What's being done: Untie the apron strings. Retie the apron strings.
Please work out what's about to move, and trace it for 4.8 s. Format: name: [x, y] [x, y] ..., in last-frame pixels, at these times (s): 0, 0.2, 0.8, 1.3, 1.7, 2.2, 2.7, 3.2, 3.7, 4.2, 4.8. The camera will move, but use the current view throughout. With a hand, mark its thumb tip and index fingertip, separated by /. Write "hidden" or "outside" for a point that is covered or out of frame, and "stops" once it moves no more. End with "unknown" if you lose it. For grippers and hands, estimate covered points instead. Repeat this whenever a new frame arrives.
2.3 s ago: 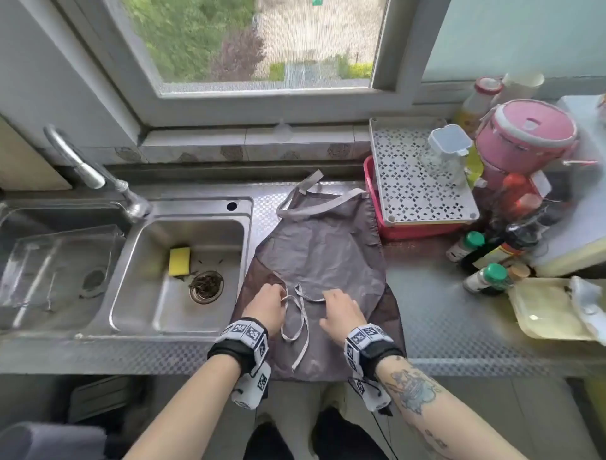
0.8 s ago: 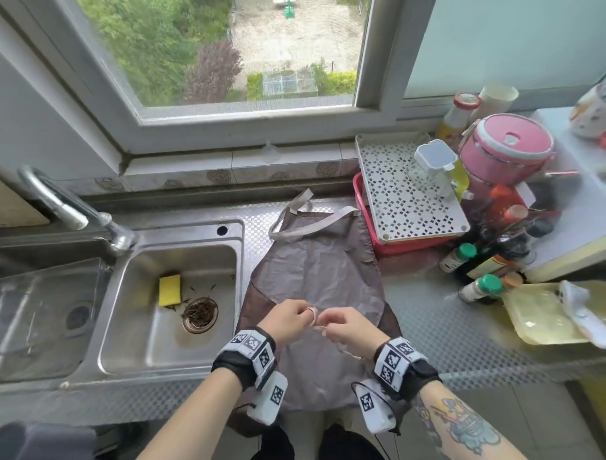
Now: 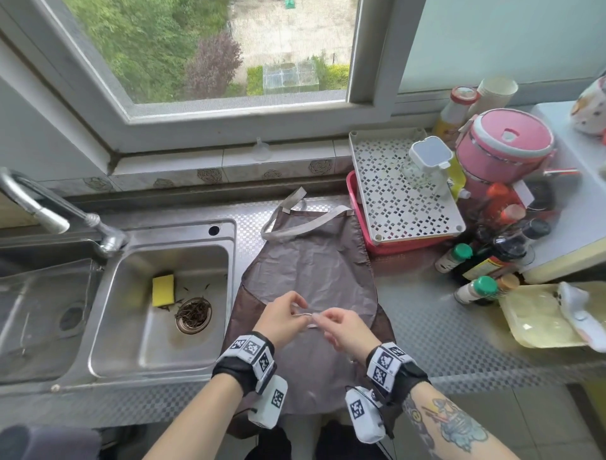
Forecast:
left hand: [309, 319]/[307, 310] [311, 318]/[305, 304] [333, 326]/[327, 323] [316, 312]/[309, 321] [317, 312]/[308, 319] [317, 313]/[310, 319] [308, 315]/[303, 325] [259, 298]/[265, 313] [278, 343]/[282, 328] [275, 347]/[271, 347] [284, 288]/[288, 307]
right hand: [316, 313]/[318, 325] [320, 313]/[323, 327] [333, 300]/[326, 307] [322, 324]/[319, 330] [324, 327]/[332, 330] [332, 325]/[332, 324] [335, 324]/[340, 328] [423, 286]/[419, 314] [327, 352]/[321, 331] [318, 339]/[331, 349] [314, 304]/[308, 302]

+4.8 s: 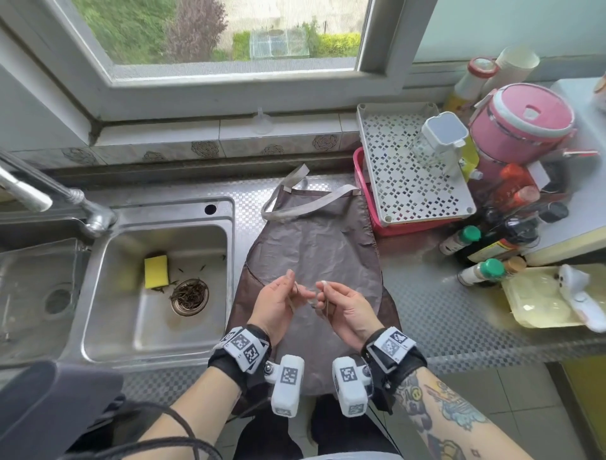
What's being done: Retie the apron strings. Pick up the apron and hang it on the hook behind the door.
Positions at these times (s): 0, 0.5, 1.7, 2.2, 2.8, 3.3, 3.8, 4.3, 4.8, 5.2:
brown apron with beige straps: [314, 294] [312, 312] [315, 320] [318, 315] [314, 292] [322, 299] [317, 308] [336, 382] outside hidden
left hand: [292, 271]/[298, 290] [315, 295]/[311, 284] [318, 298]/[304, 295] [303, 296]/[288, 291] [261, 286]/[247, 275] [254, 304]/[244, 292] [257, 335]/[258, 329] [266, 381]/[274, 369] [337, 340]/[337, 330] unknown
right hand: [323, 287]/[318, 285] [319, 305]/[312, 291] [321, 276]/[327, 304] [338, 308]/[346, 323] [319, 264]/[330, 238] [298, 228]/[301, 221] [324, 122]/[308, 113] unknown

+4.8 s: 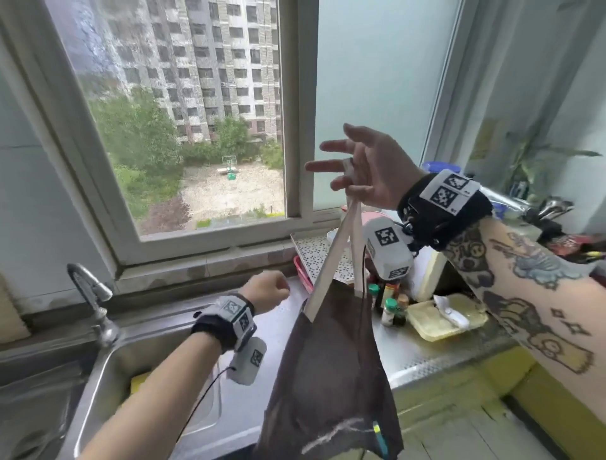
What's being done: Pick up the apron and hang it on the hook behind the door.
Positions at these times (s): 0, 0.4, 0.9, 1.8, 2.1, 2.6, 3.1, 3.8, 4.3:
brown apron with beige straps: [333, 389] outside outside hidden hidden hidden hidden hidden hidden
left hand: [283, 296]/[284, 298] [499, 283]/[495, 289] outside unknown
right hand: [337, 132]/[318, 149] [550, 149]/[479, 190] outside unknown

